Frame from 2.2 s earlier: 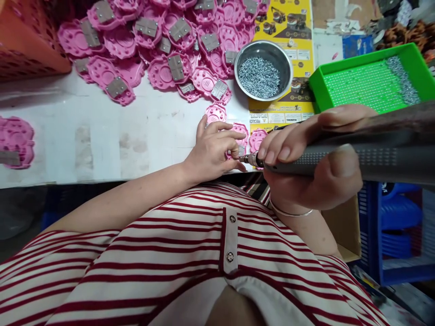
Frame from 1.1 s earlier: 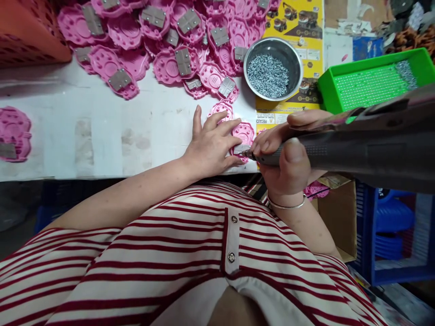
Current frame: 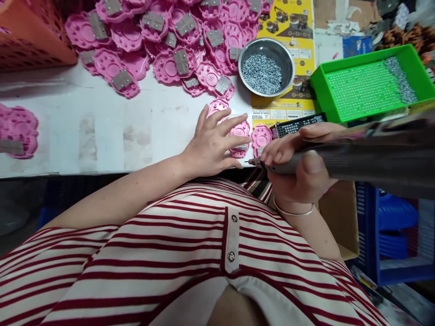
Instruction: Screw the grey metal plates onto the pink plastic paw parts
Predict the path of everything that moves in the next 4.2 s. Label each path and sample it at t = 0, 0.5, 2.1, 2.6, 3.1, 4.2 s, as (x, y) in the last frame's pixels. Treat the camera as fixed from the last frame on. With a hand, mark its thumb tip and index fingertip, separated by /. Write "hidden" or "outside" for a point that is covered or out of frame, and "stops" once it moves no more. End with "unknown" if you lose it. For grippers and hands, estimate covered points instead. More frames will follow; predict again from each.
grey electric screwdriver: (353, 158) (356, 158) (333, 111) (339, 110) (347, 109) hidden
pink paw part with metal plate: (239, 138) (240, 137) (239, 137) (239, 137) (240, 138) (253, 133)
pink paw part with metal plate: (262, 141) (262, 141) (262, 141) (262, 141) (262, 141) (275, 139)
left hand: (244, 163)/(249, 140) (246, 167)/(247, 162) (244, 156)/(239, 141) (242, 154)/(238, 142) (242, 155)/(240, 138) (261, 151)/(250, 133)
right hand: (292, 164)/(311, 135) (371, 141)/(363, 127) (281, 111)/(287, 87) unknown

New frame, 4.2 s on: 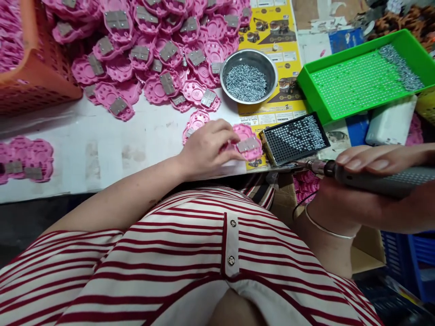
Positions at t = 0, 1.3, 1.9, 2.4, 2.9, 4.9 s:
grey electric screwdriver: hidden hidden (372, 177) (375, 176) (425, 155) (386, 156)
pink paw part with metal plate: (237, 140) (233, 117) hidden hidden hidden hidden
pink paw part with metal plate: (250, 146) (263, 121) hidden hidden hidden hidden
pink paw part with metal plate: (196, 127) (196, 127) (196, 127) (207, 132) (248, 148) (249, 146)
left hand: (245, 157)/(237, 140) (246, 134)/(247, 133) (177, 52)/(170, 36) (210, 148)/(214, 131) (247, 163)/(255, 139) (247, 159)/(244, 155)

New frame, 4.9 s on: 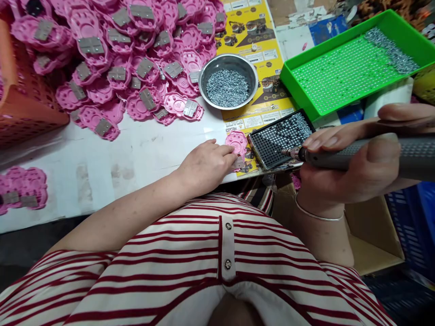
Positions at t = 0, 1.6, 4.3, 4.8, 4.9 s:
grey electric screwdriver: (367, 156) hidden (340, 148) (341, 158) (341, 161)
left hand: (236, 164)/(234, 160) (243, 165)/(248, 152) (241, 164)/(239, 151) (246, 170)/(245, 166) (246, 171)/(244, 166)

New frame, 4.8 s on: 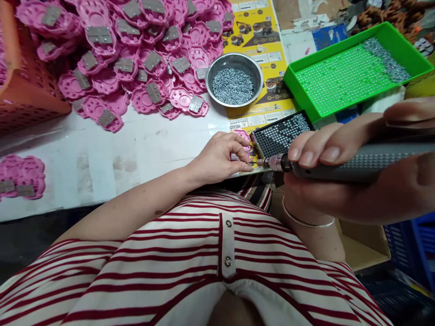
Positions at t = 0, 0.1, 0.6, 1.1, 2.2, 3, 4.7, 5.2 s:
grey electric screwdriver: (349, 148) (349, 150) hidden (350, 158) (337, 125) (398, 148) (337, 163) (325, 153)
left hand: (248, 167)/(247, 163) (248, 168)/(247, 163) (252, 169)/(245, 164) (241, 158)/(241, 152) (242, 158)/(242, 152) (241, 159)/(240, 153) (242, 162)/(242, 151) (238, 159)/(241, 156)

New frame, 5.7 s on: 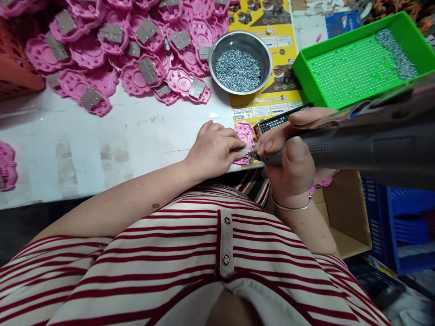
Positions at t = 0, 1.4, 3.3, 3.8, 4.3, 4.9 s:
grey electric screwdriver: hidden outside hidden hidden (370, 167) (353, 155)
left hand: (240, 152)/(245, 149) (243, 155)/(244, 149) (247, 154)/(245, 155) (251, 165)/(249, 167) (253, 164)/(251, 167) (239, 161)/(237, 162)

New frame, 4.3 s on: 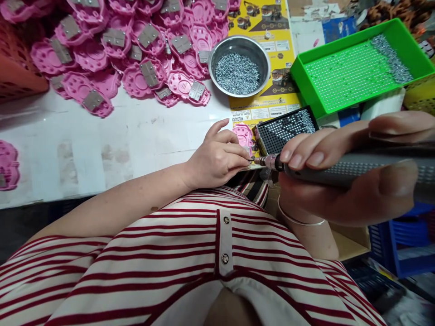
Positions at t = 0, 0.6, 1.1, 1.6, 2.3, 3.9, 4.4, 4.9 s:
grey electric screwdriver: (357, 168) (343, 157) (342, 147) (341, 140) (346, 164) hidden hidden (334, 154)
left hand: (251, 165)/(250, 168) (238, 162)/(236, 163) (239, 160)/(237, 162) (239, 159)/(238, 161) (245, 162)/(238, 161) (242, 157)/(238, 159) (243, 159)/(238, 160) (241, 156)/(235, 154)

